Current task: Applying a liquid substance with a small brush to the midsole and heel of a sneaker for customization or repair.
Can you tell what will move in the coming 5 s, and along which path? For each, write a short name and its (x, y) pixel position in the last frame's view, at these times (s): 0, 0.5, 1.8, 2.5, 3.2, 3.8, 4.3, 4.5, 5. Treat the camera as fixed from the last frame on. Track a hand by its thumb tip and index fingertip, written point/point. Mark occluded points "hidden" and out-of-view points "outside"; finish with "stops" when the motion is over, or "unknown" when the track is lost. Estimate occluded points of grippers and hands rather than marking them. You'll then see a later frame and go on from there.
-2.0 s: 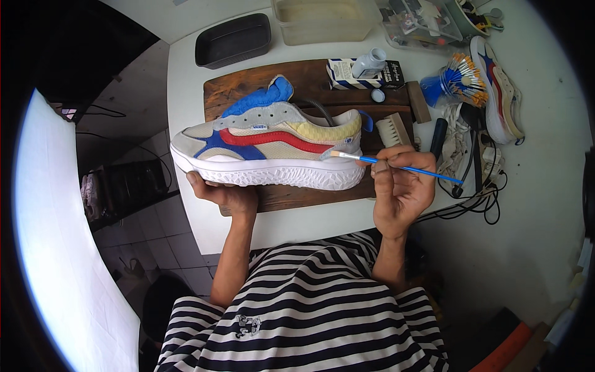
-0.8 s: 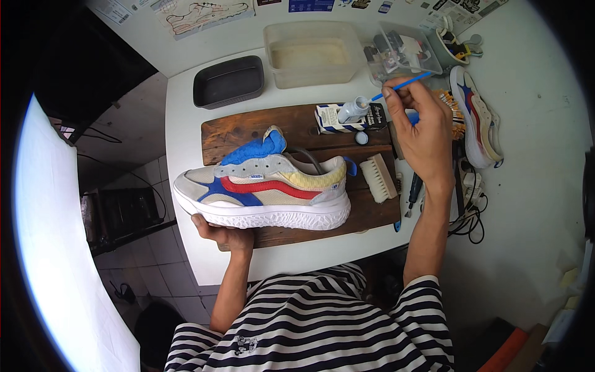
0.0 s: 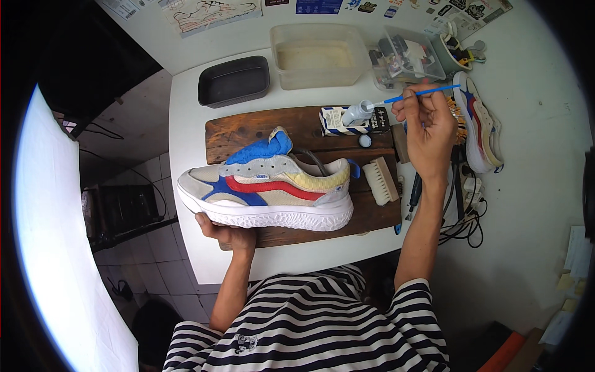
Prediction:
small blue paintbrush: (414, 95) (423, 96) (387, 206) (381, 203) (379, 204) (379, 207) (391, 204) (381, 209) (385, 208)
right hand: (406, 96)/(407, 93) (416, 95)/(415, 94) (396, 206)/(393, 197) (385, 203)/(382, 197) (383, 204)/(380, 199) (381, 206)/(383, 200) (390, 204)/(391, 199) (384, 208)/(385, 202) (389, 207)/(388, 201)

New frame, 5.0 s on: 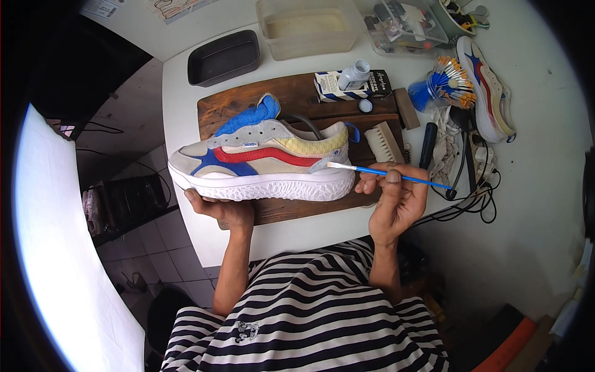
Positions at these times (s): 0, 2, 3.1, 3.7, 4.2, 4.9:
small blue paintbrush: (390, 175) (409, 165) (418, 48) (417, 54) (425, 67) (391, 166)
right hand: (394, 174)/(392, 168) (417, 162)/(415, 157) (404, 44)/(408, 52) (411, 49)/(410, 56) (431, 65)/(428, 68) (396, 161)/(392, 161)

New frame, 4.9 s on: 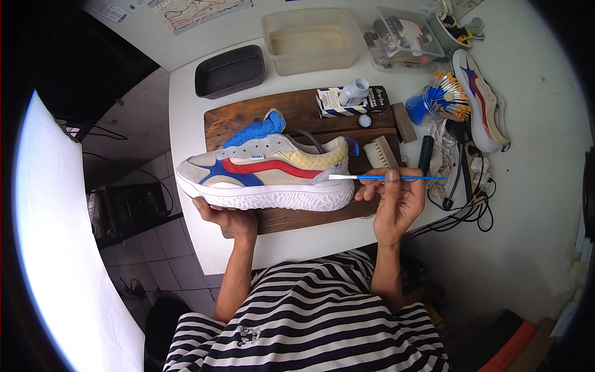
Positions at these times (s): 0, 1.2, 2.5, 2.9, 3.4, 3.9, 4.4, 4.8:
right hand: (392, 173)/(389, 173) (390, 175)/(389, 174) (377, 180)/(376, 172) (391, 177)/(391, 169) (384, 180)/(383, 171) (392, 178)/(391, 170) (396, 177)/(397, 169) (382, 177)/(383, 169)

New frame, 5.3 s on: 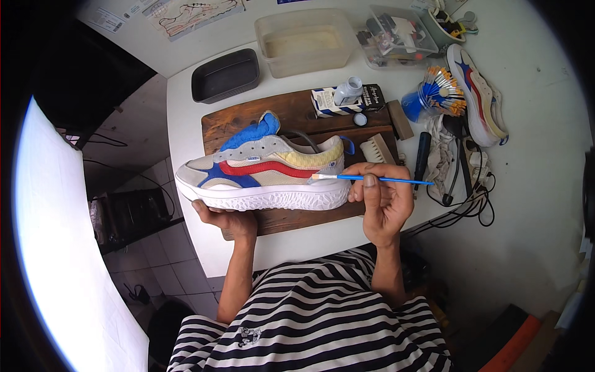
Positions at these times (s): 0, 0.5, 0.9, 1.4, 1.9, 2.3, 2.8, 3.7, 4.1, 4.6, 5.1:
small blue paintbrush: (374, 179) (381, 181) (393, 175) (394, 173) (408, 66) (374, 62) (398, 65) (399, 82) (410, 84) (400, 169) (387, 175)
right hand: (372, 178)/(372, 170) (380, 180)/(381, 171) (393, 176)/(393, 167) (398, 171)/(396, 165) (398, 65)/(403, 67) (363, 66)/(372, 70) (387, 65)/(390, 66) (390, 83)/(390, 77) (403, 85)/(401, 80) (414, 164)/(401, 163) (393, 171)/(385, 169)

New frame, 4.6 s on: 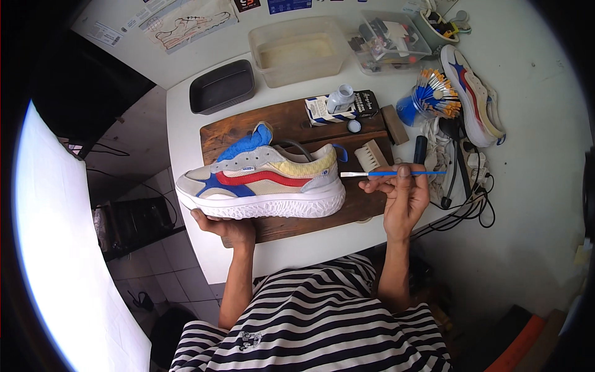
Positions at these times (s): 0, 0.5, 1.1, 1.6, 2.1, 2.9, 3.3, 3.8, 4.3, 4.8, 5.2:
small blue paintbrush: (393, 174) (380, 181) (375, 181) (384, 177) (382, 180) (384, 179) (376, 176) (370, 180) (384, 178) (387, 178) (374, 176)
right hand: (406, 168)/(394, 168) (385, 177)/(378, 175) (381, 178)/(374, 174) (389, 176)/(383, 174) (387, 177)/(381, 175) (391, 176)/(383, 174) (379, 174)/(373, 172) (372, 177)/(367, 176) (387, 175)/(381, 172) (391, 174)/(384, 173) (376, 173)/(372, 172)

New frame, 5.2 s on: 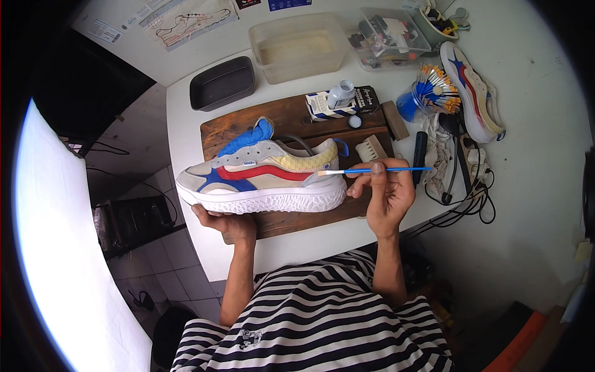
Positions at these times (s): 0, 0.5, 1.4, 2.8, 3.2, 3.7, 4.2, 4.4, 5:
beige sneaker with red stripe and blue tongue: (262, 176) (262, 175) (262, 176) (258, 194) (255, 191) (255, 188) (256, 182) (254, 178) (256, 171)
small blue paintbrush: (375, 170) (379, 169) (387, 166) (434, 120) (361, 60) (383, 66) (402, 73) (390, 84) (389, 99)
left hand: (189, 209)/(201, 177) (189, 209)/(200, 177) (189, 209)/(200, 178) (229, 228)/(223, 205) (315, 237)/(304, 205) (323, 220)/(302, 212) (291, 182)/(286, 193) (286, 164)/(283, 182) (281, 146)/(280, 167)

